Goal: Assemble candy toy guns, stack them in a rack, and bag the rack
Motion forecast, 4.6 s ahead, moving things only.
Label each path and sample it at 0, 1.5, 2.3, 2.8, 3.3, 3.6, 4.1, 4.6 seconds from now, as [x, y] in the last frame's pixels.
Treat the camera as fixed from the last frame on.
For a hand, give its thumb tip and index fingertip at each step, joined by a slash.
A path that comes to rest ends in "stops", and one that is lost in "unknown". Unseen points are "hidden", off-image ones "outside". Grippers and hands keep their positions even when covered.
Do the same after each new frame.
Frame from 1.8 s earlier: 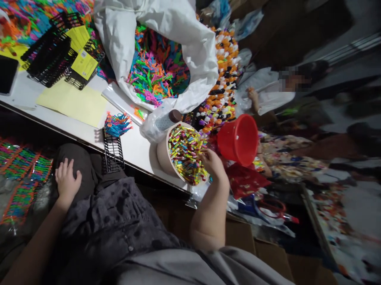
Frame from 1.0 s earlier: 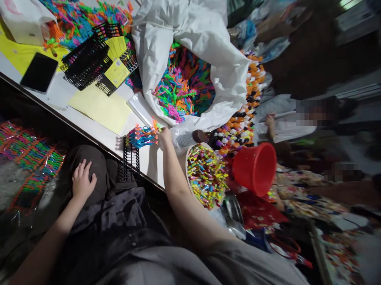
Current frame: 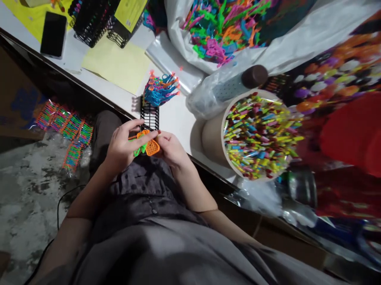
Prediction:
orange toy gun with green trim: [148, 145] [125, 141] [129, 125] [106, 115] [114, 123] [128, 146] [127, 158] [130, 157]
blue toy gun with green trim: hidden hidden hidden hidden [222, 7] [132, 140] [138, 152] [144, 152]
pink toy gun: hidden hidden hidden hidden outside [139, 129] [182, 112] [190, 116]
yellow candy tube: [159, 132] [138, 137] [144, 131] [128, 125] [135, 125] [152, 159] [146, 161] [151, 163]
left hand: [146, 141]/[145, 125] [126, 135]/[122, 134] [131, 115]/[130, 118] [103, 102]/[105, 103] [117, 114]/[116, 112] [137, 137]/[134, 134] [134, 149]/[132, 147] [140, 152]/[136, 148]
right hand: [155, 137]/[150, 143] [135, 141]/[133, 135] [139, 131]/[140, 128] [203, 50]/[213, 42] [225, 15]/[231, 1] [137, 137]/[135, 132] [179, 109]/[183, 109] [151, 155]/[147, 148]

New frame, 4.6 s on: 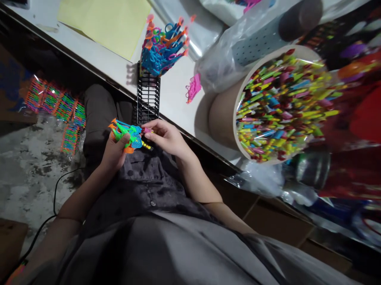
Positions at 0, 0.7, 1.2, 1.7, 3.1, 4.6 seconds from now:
orange toy gun with green trim: [122, 140] [121, 141] [114, 119] [104, 49] stops
blue toy gun with green trim: [129, 135] [128, 136] [122, 113] [113, 23] stops
pink toy gun: [193, 87] [193, 87] [193, 87] [193, 87] [118, 113] [123, 128]
yellow candy tube: [146, 146] [145, 146] [140, 126] [120, 56] stops
pink and green candy tube: [146, 130] [144, 130] [145, 116] [127, 39] stops
light green candy tube: hidden hidden hidden hidden [159, 135] [142, 129]
left hand: [130, 134]/[127, 130] [129, 135]/[125, 131] [121, 108]/[117, 102] unknown
right hand: [143, 137]/[140, 129] [141, 135]/[138, 131] [198, 114]/[191, 108] [235, 113]/[238, 104] [148, 117]/[148, 128] [137, 137]/[139, 121]

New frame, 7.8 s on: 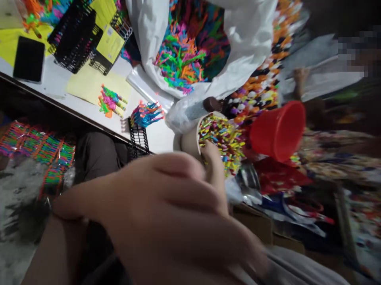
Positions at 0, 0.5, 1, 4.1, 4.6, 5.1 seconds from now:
green toy gun with blue trim: hidden hidden hidden [133, 174] [137, 175] [140, 170]
yellow-green candy tube: hidden hidden [211, 129] [154, 169] [151, 165] hidden
right hand: [200, 147]/[201, 145] [208, 148]/[207, 145] [223, 123]/[219, 117] [158, 151]/[147, 165] [148, 166]/[146, 162] [229, 143]/[229, 142]

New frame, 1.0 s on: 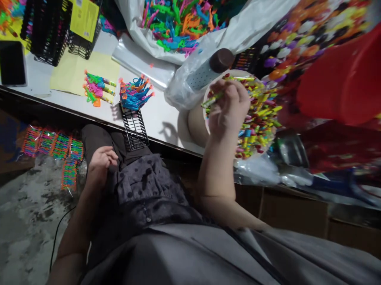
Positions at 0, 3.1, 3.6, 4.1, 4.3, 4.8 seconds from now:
green toy gun with blue trim: hidden [115, 166] [120, 167] [120, 162] [120, 161] [126, 169]
yellow-green candy tube: [212, 101] [139, 159] [136, 155] hidden hidden hidden
blue candy tube: hidden hidden hidden hidden [238, 110] [216, 131]
left hand: [106, 166]/[116, 157] [116, 166]/[103, 158] [118, 163]/[112, 159] [119, 160]/[113, 155] [120, 159]/[113, 155] [127, 169]/[119, 159]
right hand: [227, 89]/[221, 83] [139, 140]/[135, 155] [129, 157]/[133, 153] [243, 114]/[244, 113] [235, 109]/[243, 110] [214, 120]/[208, 121]

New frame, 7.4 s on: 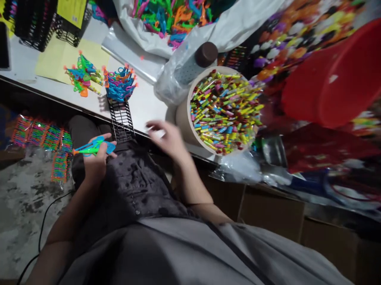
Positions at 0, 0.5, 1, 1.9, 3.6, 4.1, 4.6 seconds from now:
green toy gun with blue trim: [87, 65] [87, 65] [87, 65] [87, 65] [76, 72] [68, 63] [150, 105]
blue toy gun with green trim: [95, 147] [100, 155] [104, 152] [115, 151] [71, 140] [52, 140] [80, 140]
green candy tube: hidden hidden [209, 110] [125, 147] [70, 150] [59, 146] [88, 139]
left hand: [107, 142]/[101, 140] [103, 156]/[99, 152] [105, 152]/[102, 146] [114, 152]/[111, 147] [63, 147]/[61, 144] [51, 143]/[54, 143] [87, 137]/[83, 137]
right hand: [150, 131]/[148, 127] [221, 109]/[220, 101] [193, 111]/[188, 113] [124, 148]/[121, 147] [87, 81]/[85, 77] [84, 75]/[81, 71] [133, 106]/[134, 107]

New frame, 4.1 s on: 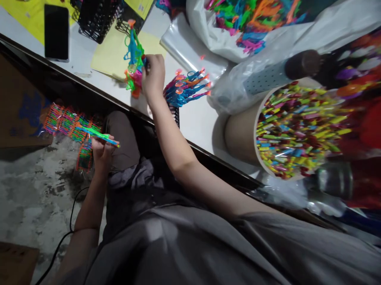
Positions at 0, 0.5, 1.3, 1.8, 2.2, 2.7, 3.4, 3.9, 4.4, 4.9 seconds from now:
green toy gun with blue trim: [135, 51] [218, 109] [199, 102] [188, 102] [188, 98] [190, 93] [182, 95] [179, 95] [183, 97] hidden
blue toy gun with green trim: [94, 132] [126, 137] [154, 99] [152, 106] [161, 98] [167, 97] [163, 99] [159, 95] [163, 97] hidden
black plastic rack with toy guns: [173, 109] [173, 109] [173, 109] [173, 109] [173, 109] [176, 115] [172, 117] [168, 116] [170, 118] [191, 116]
green candy tube: [114, 143] [142, 140] hidden hidden hidden hidden hidden hidden hidden hidden
left hand: [110, 140]/[107, 139] [145, 138]/[135, 136] [157, 106]/[152, 102] [152, 110]/[150, 105] [159, 106]/[157, 100] [167, 105]/[163, 100] [163, 106]/[159, 101] [158, 101]/[155, 98] [161, 104]/[161, 101] [157, 121]/[161, 118]
right hand: [144, 66]/[140, 60] [192, 107]/[188, 107] [181, 105]/[181, 102] [180, 103]/[177, 105] [180, 101]/[179, 102] [182, 99]/[180, 96] [176, 103]/[176, 100] [174, 102]/[177, 101] [176, 104]/[177, 104] [188, 116]/[184, 113]

